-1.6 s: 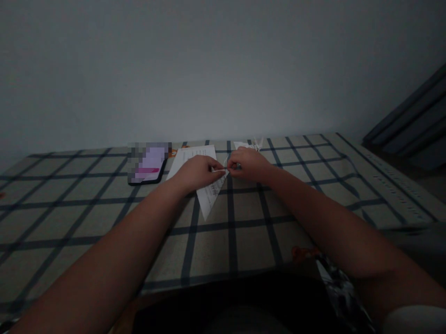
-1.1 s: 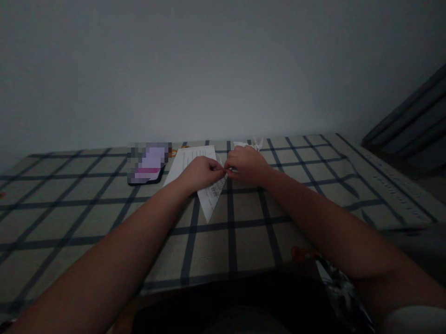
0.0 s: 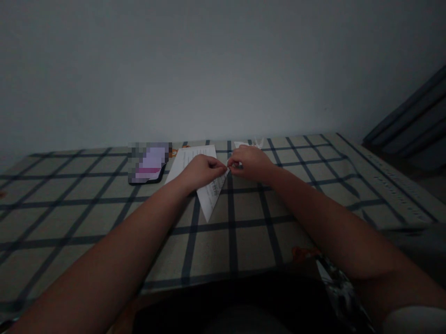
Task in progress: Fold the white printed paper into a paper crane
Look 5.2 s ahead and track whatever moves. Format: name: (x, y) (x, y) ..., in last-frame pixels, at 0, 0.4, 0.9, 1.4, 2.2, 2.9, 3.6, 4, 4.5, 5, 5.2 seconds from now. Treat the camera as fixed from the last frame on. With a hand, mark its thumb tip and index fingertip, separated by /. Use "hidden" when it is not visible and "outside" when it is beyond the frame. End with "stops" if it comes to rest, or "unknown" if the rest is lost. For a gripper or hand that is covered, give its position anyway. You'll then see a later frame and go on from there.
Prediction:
white printed paper: (210, 195) (210, 196) (210, 196) (211, 191) (216, 173) (226, 149) (225, 148) (225, 143) (223, 157) (214, 150) (214, 152)
left hand: (227, 171)/(225, 175) (226, 171)/(221, 178) (226, 171)/(222, 177) (224, 166)/(223, 170) (217, 148)/(217, 149) (217, 147)/(218, 150) (221, 149)/(214, 155) (220, 149)/(219, 146) (216, 146)/(217, 149) (208, 142)/(208, 140) (208, 143)/(207, 142)
right hand: (231, 168)/(230, 168) (229, 170)/(231, 168) (231, 167)/(231, 168) (239, 155)/(239, 157) (245, 138)/(247, 146) (233, 148)/(232, 148) (235, 147)/(232, 145) (240, 139)/(239, 145) (237, 141)/(241, 148) (238, 153)/(226, 135) (231, 164)/(223, 156)

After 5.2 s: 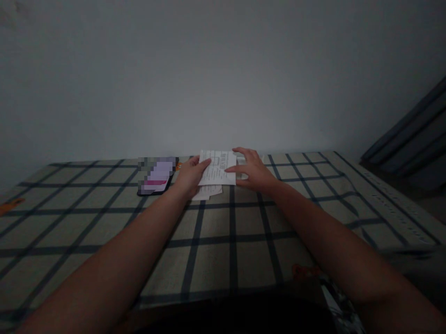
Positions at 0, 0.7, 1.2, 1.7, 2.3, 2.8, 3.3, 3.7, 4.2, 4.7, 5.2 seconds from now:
white printed paper: (218, 168) (227, 181) (229, 181) (229, 181) (230, 182) (237, 165) (230, 166) (230, 168) (225, 169) stops
left hand: (214, 160)/(213, 158) (229, 170)/(230, 175) (231, 175)/(233, 176) (231, 176)/(233, 178) (232, 177)/(234, 178) (230, 170)/(232, 170) (227, 170)/(228, 167) (232, 171)/(232, 168) (230, 171)/(230, 167) (227, 167)/(227, 167) (227, 169)/(225, 168)
right hand: (233, 180)/(226, 172) (232, 172)/(233, 173) (232, 172)/(232, 172) (233, 171)/(235, 175) (233, 172)/(232, 173) (243, 156)/(243, 158) (238, 160)/(239, 162) (237, 162)/(238, 164) (235, 163)/(236, 165) (234, 162)/(236, 167) (238, 160)/(239, 169)

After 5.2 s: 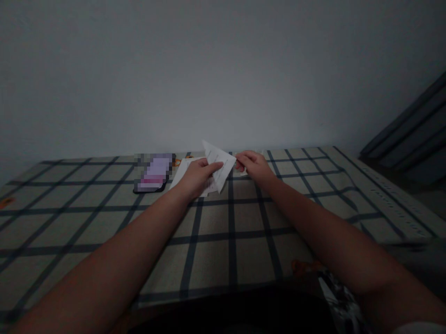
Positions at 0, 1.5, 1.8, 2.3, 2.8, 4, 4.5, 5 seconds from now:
left hand: (224, 165)/(223, 163) (221, 164)/(220, 166) (221, 162)/(220, 167) (219, 160)/(218, 164) (217, 158)/(216, 163) (213, 154)/(211, 158) (209, 152)/(207, 155) (206, 151)/(204, 154)
right hand: (236, 155)/(237, 164) (236, 159)/(243, 171) (236, 159)/(243, 171) (235, 160)/(242, 172) (235, 161)/(242, 173) (234, 164)/(242, 175) stops

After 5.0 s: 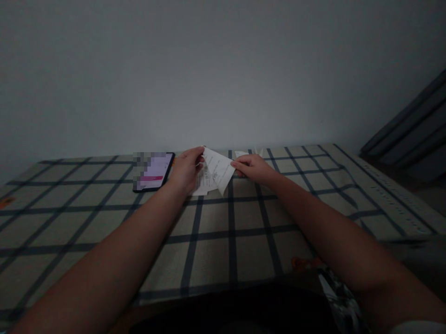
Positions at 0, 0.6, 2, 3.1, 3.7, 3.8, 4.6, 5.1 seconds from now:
white printed paper: (220, 168) (220, 169) (223, 158) (225, 159) (228, 157) (228, 157) (227, 152) (225, 170)
left hand: (205, 149)/(203, 152) (198, 146)/(197, 149) (220, 161)/(217, 163) (221, 164)/(219, 167) (224, 165)/(222, 172) (224, 164)/(222, 172) (219, 167)/(225, 162) (221, 161)/(220, 163)
right hand: (232, 164)/(240, 174) (232, 165)/(240, 175) (241, 147)/(240, 163) (236, 154)/(240, 169) (234, 159)/(243, 171) (234, 159)/(243, 171) (233, 155)/(240, 168) (237, 153)/(242, 168)

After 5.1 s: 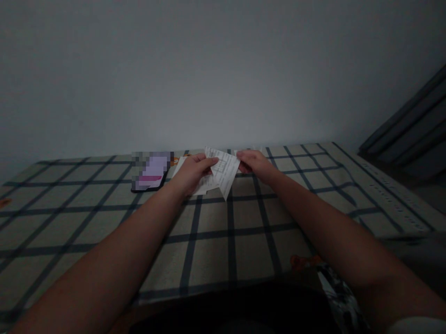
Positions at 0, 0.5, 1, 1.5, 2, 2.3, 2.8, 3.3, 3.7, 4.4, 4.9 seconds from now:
white printed paper: (224, 169) (222, 167) (222, 168) (223, 169) (221, 169) (220, 170) (220, 170) (225, 163) (227, 163) (220, 156) (225, 156)
left hand: (220, 160)/(219, 162) (218, 160)/(217, 160) (217, 158)/(216, 163) (217, 157)/(215, 158) (212, 151)/(208, 153) (209, 150)/(206, 151) (206, 149)/(204, 150) (222, 163)/(218, 170) (222, 165)/(220, 170) (217, 160)/(215, 161) (220, 163)/(224, 160)
right hand: (236, 152)/(242, 167) (231, 160)/(241, 170) (232, 159)/(241, 171) (231, 162)/(241, 173) (230, 163)/(241, 173) (230, 163)/(241, 174) (230, 163)/(240, 174) (233, 157)/(243, 169) (234, 156)/(243, 168) (237, 158)/(233, 148) (232, 159)/(239, 167)

